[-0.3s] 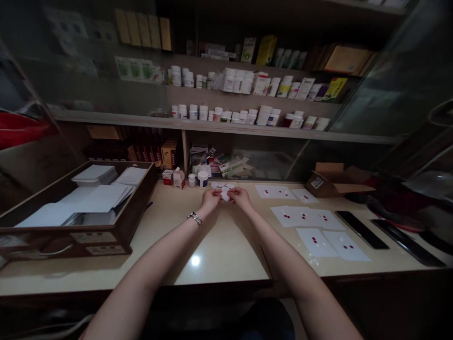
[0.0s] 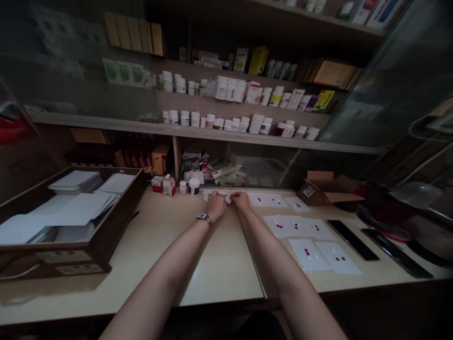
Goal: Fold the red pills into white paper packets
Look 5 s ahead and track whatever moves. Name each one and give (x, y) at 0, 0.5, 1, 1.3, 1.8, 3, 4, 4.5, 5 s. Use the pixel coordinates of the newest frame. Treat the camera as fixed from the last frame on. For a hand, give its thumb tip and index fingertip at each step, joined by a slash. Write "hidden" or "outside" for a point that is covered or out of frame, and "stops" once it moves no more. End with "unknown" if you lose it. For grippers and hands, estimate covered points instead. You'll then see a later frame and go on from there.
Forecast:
white paper square with red pills: (278, 226) (278, 226) (278, 225) (276, 226) (248, 233) (189, 246) (190, 246) (192, 246) (193, 243)
left hand: (224, 201)/(228, 200) (231, 207)/(229, 200) (261, 233)/(267, 224) (266, 236)/(267, 233) (242, 245)/(239, 246) (183, 260)/(185, 261) (183, 259)/(185, 261) (188, 265)/(185, 263) (186, 256)/(188, 256)
right hand: (231, 198)/(230, 198) (234, 198)/(234, 197) (271, 238)/(275, 231) (268, 240)/(270, 236) (241, 252)/(241, 245) (195, 245)/(190, 241) (197, 253)/(192, 249) (200, 258)/(199, 261) (203, 258)/(199, 258)

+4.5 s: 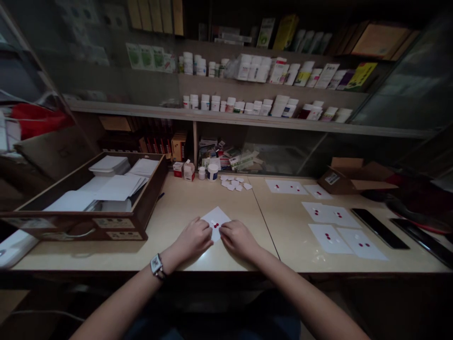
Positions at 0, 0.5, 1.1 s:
left hand: (212, 240)/(210, 239) (210, 232)/(211, 233) (206, 230)/(215, 223)

